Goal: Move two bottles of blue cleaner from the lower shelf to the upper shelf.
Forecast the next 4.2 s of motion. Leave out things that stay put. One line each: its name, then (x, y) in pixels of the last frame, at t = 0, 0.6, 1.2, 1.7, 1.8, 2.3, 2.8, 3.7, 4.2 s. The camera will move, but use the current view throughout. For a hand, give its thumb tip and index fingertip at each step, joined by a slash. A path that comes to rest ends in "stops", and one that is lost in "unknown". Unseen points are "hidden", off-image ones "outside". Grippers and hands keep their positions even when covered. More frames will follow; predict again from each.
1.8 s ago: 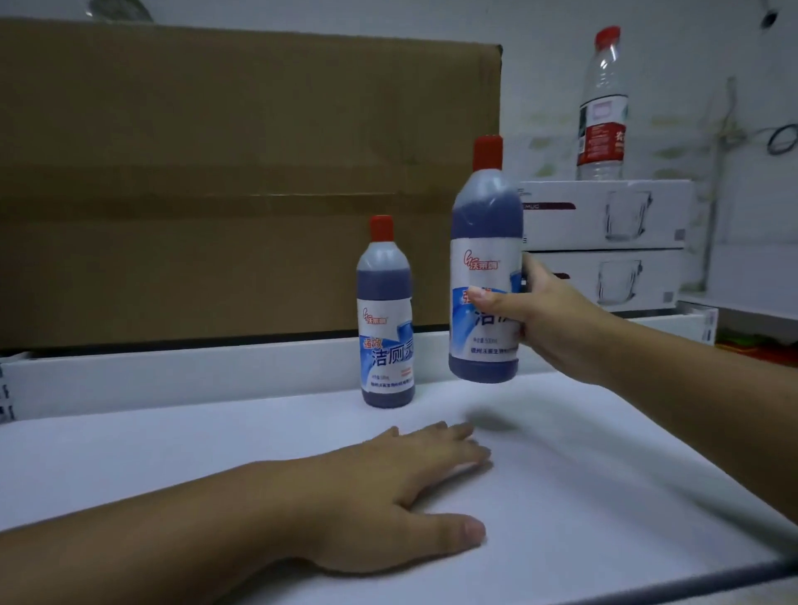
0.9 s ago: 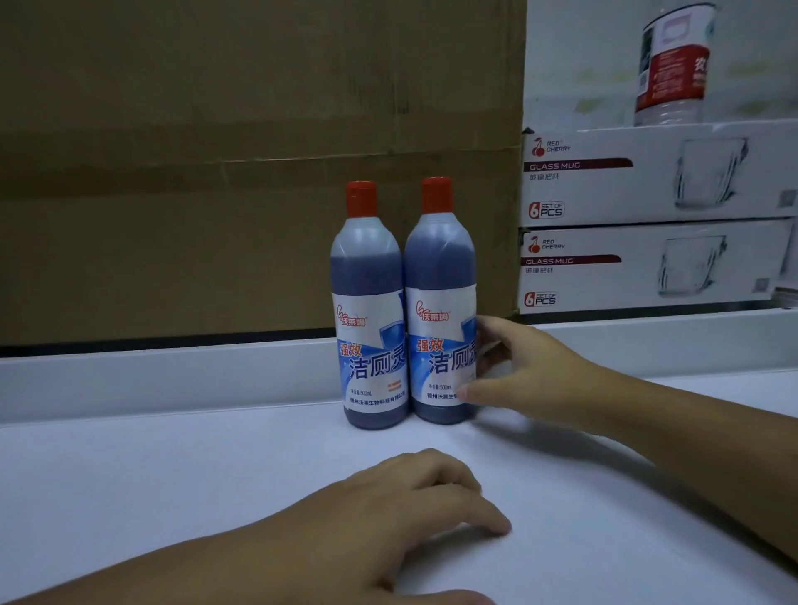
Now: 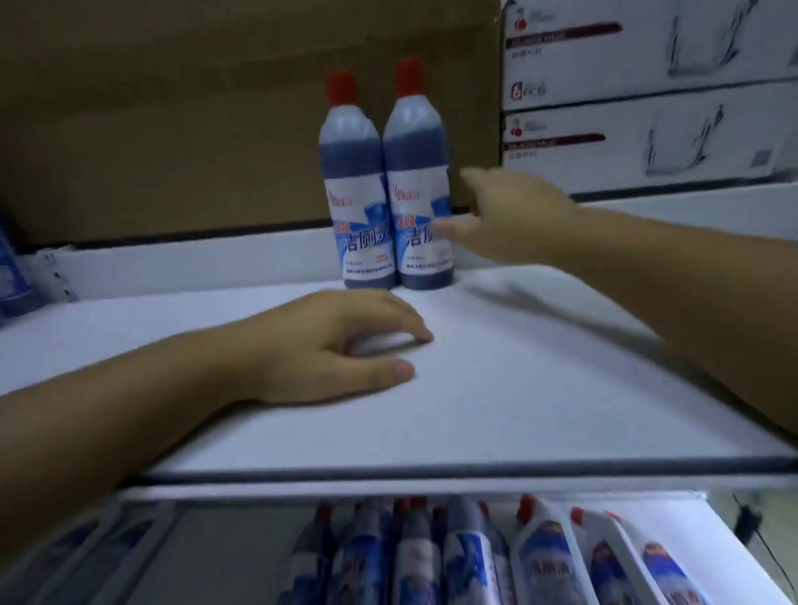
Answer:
blue cleaner bottle with red cap: (418, 561) (418, 561) (418, 561) (421, 590) (424, 595) outside outside outside (292, 110)
blue cleaner bottle with red cap: (468, 561) (468, 561) (470, 578) (521, 559) (528, 558) (573, 600) outside outside (502, 32)
left hand: (422, 368)/(441, 341) (334, 595)/outside outside/(358, 559) (451, 590)/(438, 519) (447, 589)/(432, 525) outside/(448, 598) outside unknown
right hand: (428, 216)/(456, 177) (444, 567)/(441, 576) (457, 574)/(475, 578) (518, 583)/(526, 563) (524, 589)/(534, 558) outside outside unknown

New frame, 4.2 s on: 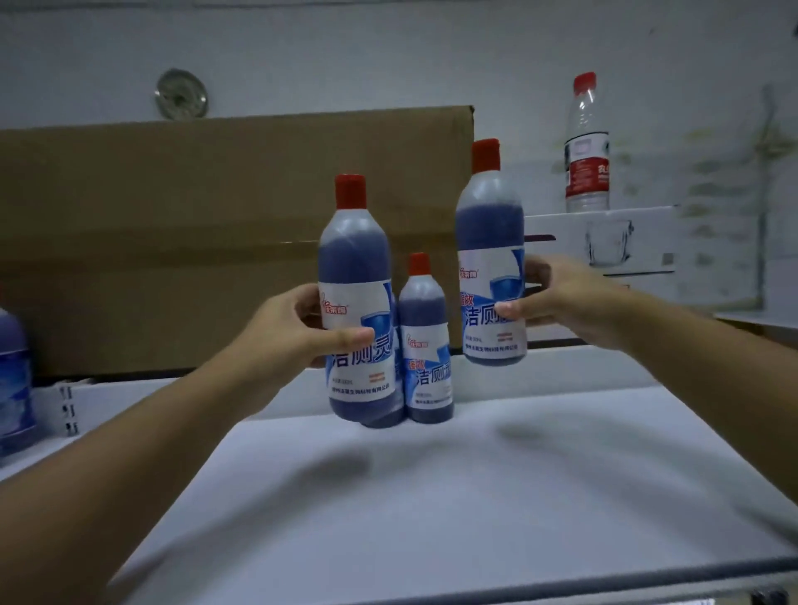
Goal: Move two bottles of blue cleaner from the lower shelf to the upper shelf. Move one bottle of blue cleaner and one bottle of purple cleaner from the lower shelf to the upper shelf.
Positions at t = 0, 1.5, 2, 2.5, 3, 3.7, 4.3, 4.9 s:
blue cleaner bottle with red cap: (357, 299) (370, 352) (375, 360) stops
blue cleaner bottle with red cap: (490, 256) (472, 332) (471, 345) stops
blue cleaner bottle with red cap: outside outside outside outside outside outside outside (48, 536)
purple cleaner bottle with cartoon label: outside outside outside outside outside outside outside (583, 487)
left hand: (374, 334)/(363, 299) (383, 442)/(371, 393) (360, 407)/(348, 366) outside outside outside unknown
right hand: (488, 309)/(486, 272) (466, 372)/(472, 334) (478, 342)/(500, 296) outside outside outside unknown

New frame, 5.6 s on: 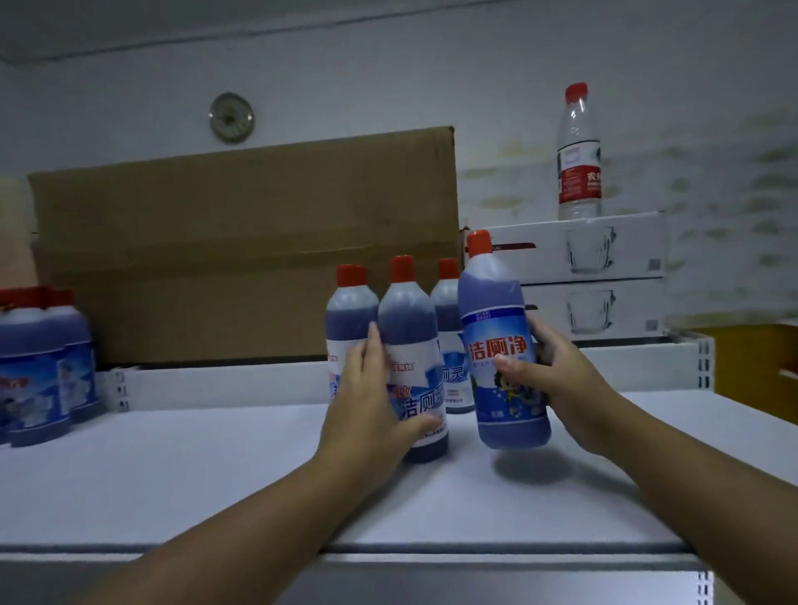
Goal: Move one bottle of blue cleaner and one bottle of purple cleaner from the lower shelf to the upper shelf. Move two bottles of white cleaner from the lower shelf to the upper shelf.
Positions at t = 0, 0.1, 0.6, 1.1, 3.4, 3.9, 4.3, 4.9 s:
blue cleaner bottle with red cap: (410, 359) (414, 356) (405, 347) (388, 352) hidden hidden hidden hidden
purple cleaner bottle with cartoon label: (501, 343) (508, 338) (495, 354) (441, 367) hidden hidden (57, 387) (57, 387)
left hand: (441, 408)/(385, 316) (441, 417)/(415, 311) (402, 440)/(415, 406) (388, 391)/(403, 389) unknown
right hand: (485, 361)/(490, 322) (492, 358)/(498, 322) (487, 374)/(487, 327) (421, 404)/(439, 323) unknown

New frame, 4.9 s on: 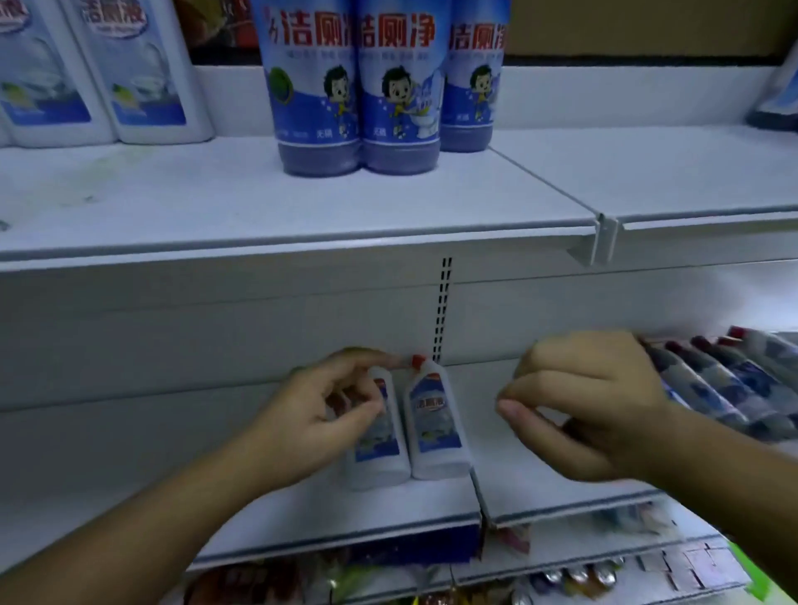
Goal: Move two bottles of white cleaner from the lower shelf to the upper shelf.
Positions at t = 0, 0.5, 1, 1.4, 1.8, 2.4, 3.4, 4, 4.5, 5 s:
white angled-neck cleaner bottle: (375, 430) (378, 424) (361, 477) outside hidden hidden outside outside outside outside
white angled-neck cleaner bottle: (433, 418) (432, 417) (416, 421) (298, 436) outside outside outside outside outside outside
left hand: (388, 401)/(406, 371) (401, 429)/(378, 427) (370, 502)/(330, 485) outside unknown
right hand: (492, 392)/(506, 410) (427, 427)/(437, 440) (411, 434)/(419, 425) (327, 483)/(324, 424) unknown

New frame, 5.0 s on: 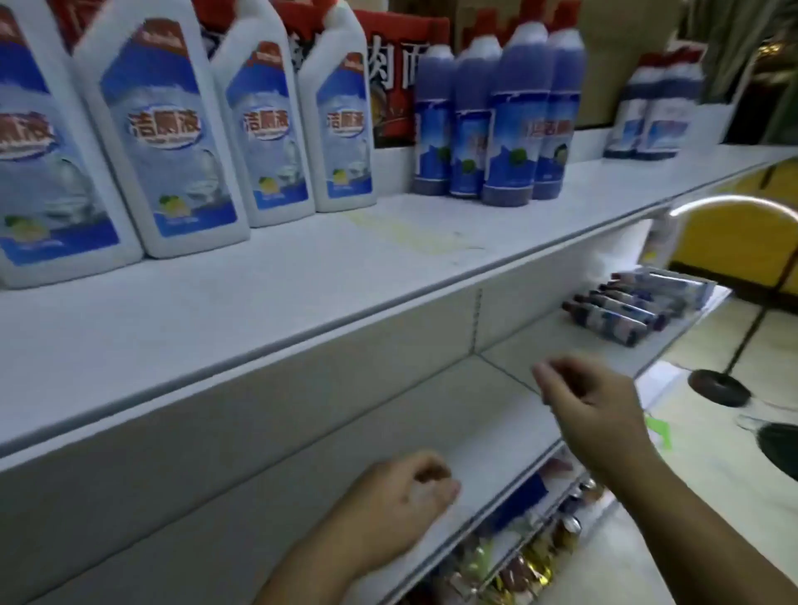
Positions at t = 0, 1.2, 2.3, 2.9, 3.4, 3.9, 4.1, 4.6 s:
white angled-neck cleaner bottle: hidden (660, 284) (660, 284) (660, 284) (660, 284) (659, 284) (667, 279) (677, 268)
left hand: (465, 484)/(461, 484) outside (744, 315)/(725, 314) (711, 285)/(695, 286) (679, 282)/(666, 284) (671, 278)/(655, 278) (676, 265)/(663, 276) (696, 259)/(682, 264)
right hand: (521, 357)/(515, 361) outside outside (768, 289)/(761, 293) (694, 268)/(685, 267) (673, 278)/(670, 282) (687, 271)/(680, 276) (680, 280)/(675, 279)

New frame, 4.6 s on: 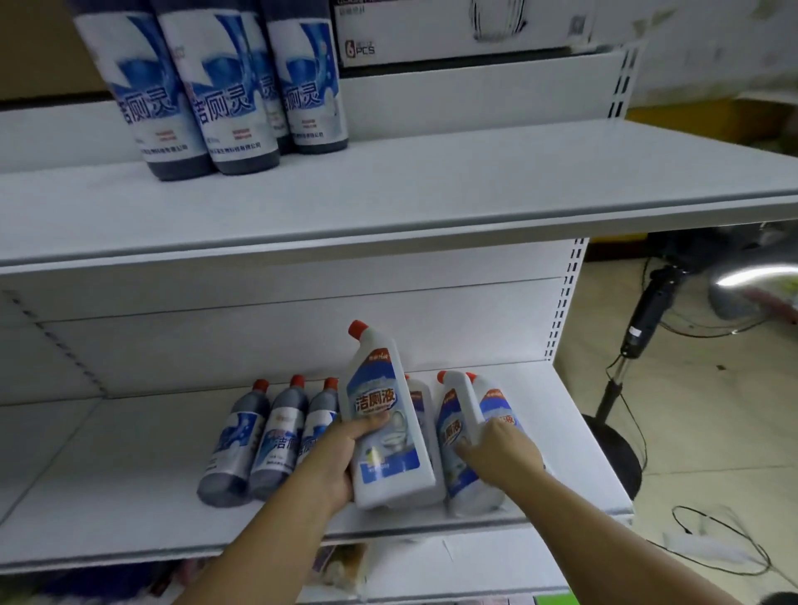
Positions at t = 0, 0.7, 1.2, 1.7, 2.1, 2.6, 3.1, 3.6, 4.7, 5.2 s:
white angled-neck cleaner bottle: (384, 418) (152, 545) outside outside hidden outside outside outside outside outside
white angled-neck cleaner bottle: (464, 439) (274, 467) outside outside outside outside outside outside outside outside
left hand: (394, 422)/(395, 418) (164, 563)/(174, 530) outside unknown
right hand: (454, 440)/(480, 433) (282, 489)/(285, 457) outside outside outside outside outside outside outside outside

